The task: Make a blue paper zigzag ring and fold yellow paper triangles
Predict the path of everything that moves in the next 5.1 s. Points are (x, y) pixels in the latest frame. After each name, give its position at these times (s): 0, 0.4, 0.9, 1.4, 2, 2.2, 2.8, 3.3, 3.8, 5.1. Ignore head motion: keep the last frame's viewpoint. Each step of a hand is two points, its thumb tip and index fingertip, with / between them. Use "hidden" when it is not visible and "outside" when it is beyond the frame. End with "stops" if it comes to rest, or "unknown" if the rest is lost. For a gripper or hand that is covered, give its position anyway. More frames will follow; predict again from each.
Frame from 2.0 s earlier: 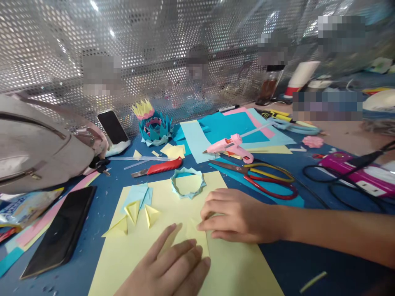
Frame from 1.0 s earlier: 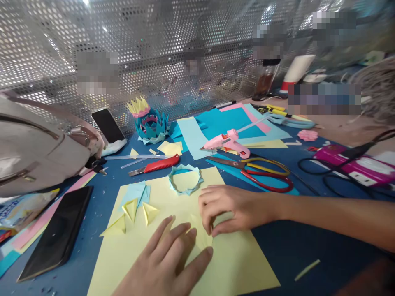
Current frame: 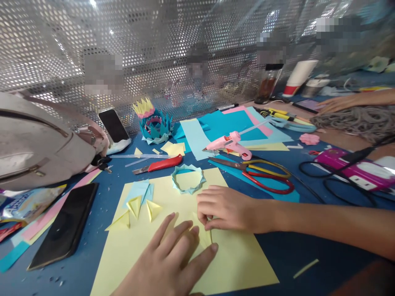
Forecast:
left hand: outside/(216, 247) (199, 267)/(214, 246) (198, 268)/(213, 245) (203, 278)/(213, 247) (196, 268)/(211, 246) (194, 267)/(210, 248) (192, 262)/(209, 250) (193, 263)/(211, 249) (196, 270)/(210, 251) (201, 278)/(208, 246)
right hand: (200, 229)/(206, 224) (201, 225)/(206, 221) (201, 223)/(206, 221) (211, 232)/(211, 229) (219, 241)/(210, 237) (219, 239)/(210, 237) (219, 236)/(211, 237) (219, 230)/(209, 231) (219, 225)/(208, 223) (209, 227)/(208, 221)

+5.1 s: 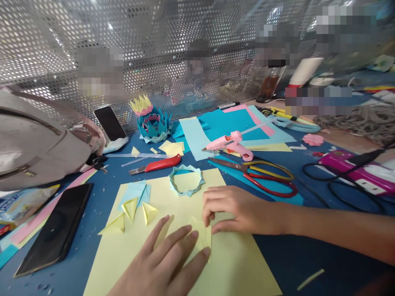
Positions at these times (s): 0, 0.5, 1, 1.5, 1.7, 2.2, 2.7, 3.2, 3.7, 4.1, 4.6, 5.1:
small yellow folded paper piece: (204, 235) (204, 237) (204, 236) (204, 234) (204, 233) (203, 239) (201, 247) (204, 247) (202, 242) (196, 244) (199, 254) (209, 257)
left hand: (198, 290)/(206, 254) (193, 263)/(204, 248) (197, 265)/(211, 250) (197, 269)/(212, 252) (198, 272)/(212, 253) (199, 260)/(208, 250) (194, 243)/(192, 256) (200, 252)/(200, 262) (198, 249)/(196, 260) (200, 258)/(197, 268) (189, 247)/(201, 245) (194, 263)/(202, 254)
right hand: (207, 234)/(206, 227) (205, 232)/(211, 228) (204, 230)/(210, 228) (224, 251)/(215, 248) (222, 242)/(214, 239) (222, 259)/(210, 244) (229, 272)/(212, 250) outside/(211, 271) outside/(210, 275) (230, 278)/(208, 259) (222, 257)/(207, 245) (222, 261)/(221, 261)

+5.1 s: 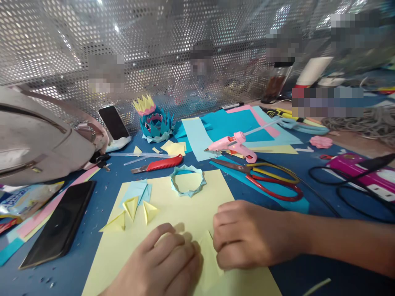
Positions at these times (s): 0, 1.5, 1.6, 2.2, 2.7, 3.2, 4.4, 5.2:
small yellow folded paper piece: (209, 259) (220, 245) (221, 245) (221, 245) (220, 247) (221, 246) (222, 249) (221, 246)
left hand: (193, 264)/(202, 256) (195, 264)/(206, 243) (194, 264)/(206, 243) (193, 260)/(205, 242) (193, 256)/(205, 243) (196, 255)/(205, 245) (192, 264)/(205, 243) (191, 265)/(206, 245)
right hand: (223, 263)/(221, 263) (213, 222)/(211, 227) (213, 224)/(213, 229) (213, 225)/(212, 227) (217, 224)/(216, 229) (218, 230)/(215, 228) (221, 239)/(218, 230) (239, 258)/(228, 232)

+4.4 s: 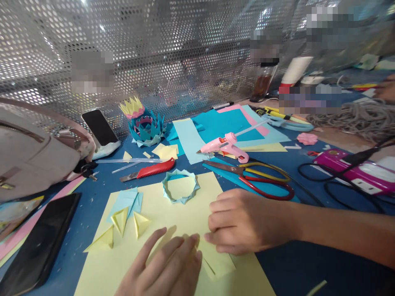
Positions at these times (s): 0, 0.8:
right hand: (215, 250)/(213, 239) (235, 274)/(223, 241)

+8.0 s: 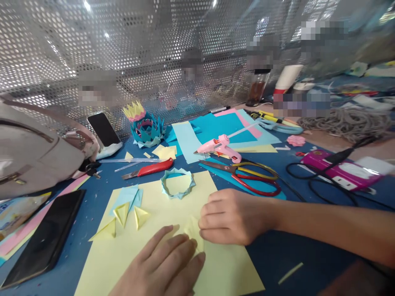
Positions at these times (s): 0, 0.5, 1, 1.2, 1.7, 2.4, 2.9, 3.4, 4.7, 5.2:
small yellow folded paper piece: (194, 233) (199, 235) (196, 230) (198, 231) (198, 235) (198, 236) stops
left hand: (195, 286)/(203, 258) (197, 277)/(198, 243) (182, 256)/(195, 240) (186, 261)/(196, 242) (182, 262)/(195, 243) (185, 267)/(195, 243) (185, 259)/(194, 243) (193, 265)/(193, 240) (185, 258)/(196, 246) (186, 251)/(196, 244)
right hand: (205, 231)/(207, 233) (197, 235)/(197, 223) (197, 232)/(186, 211) (197, 236)/(186, 216) (200, 240)/(184, 223) (202, 237)/(187, 228) (198, 222)/(191, 219) (200, 220)/(198, 229) (202, 228)/(205, 228) (201, 231)/(200, 231)

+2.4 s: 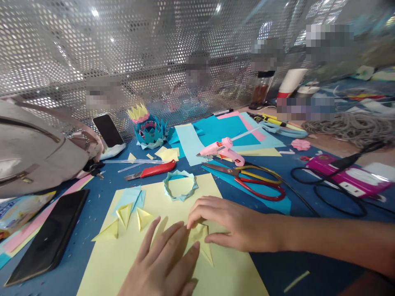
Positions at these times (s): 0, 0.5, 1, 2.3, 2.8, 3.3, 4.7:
left hand: (187, 272)/(197, 248) (187, 264)/(197, 247) (196, 270)/(195, 244) (188, 262)/(198, 250) (189, 255)/(199, 248) (194, 259)/(203, 249) (186, 254)/(196, 243)
right hand: (205, 241)/(190, 232) (201, 226)/(193, 222) (204, 224)/(201, 233) (205, 232)/(208, 232) (204, 236)/(203, 235) (203, 235)/(201, 232) (206, 231)/(202, 226)

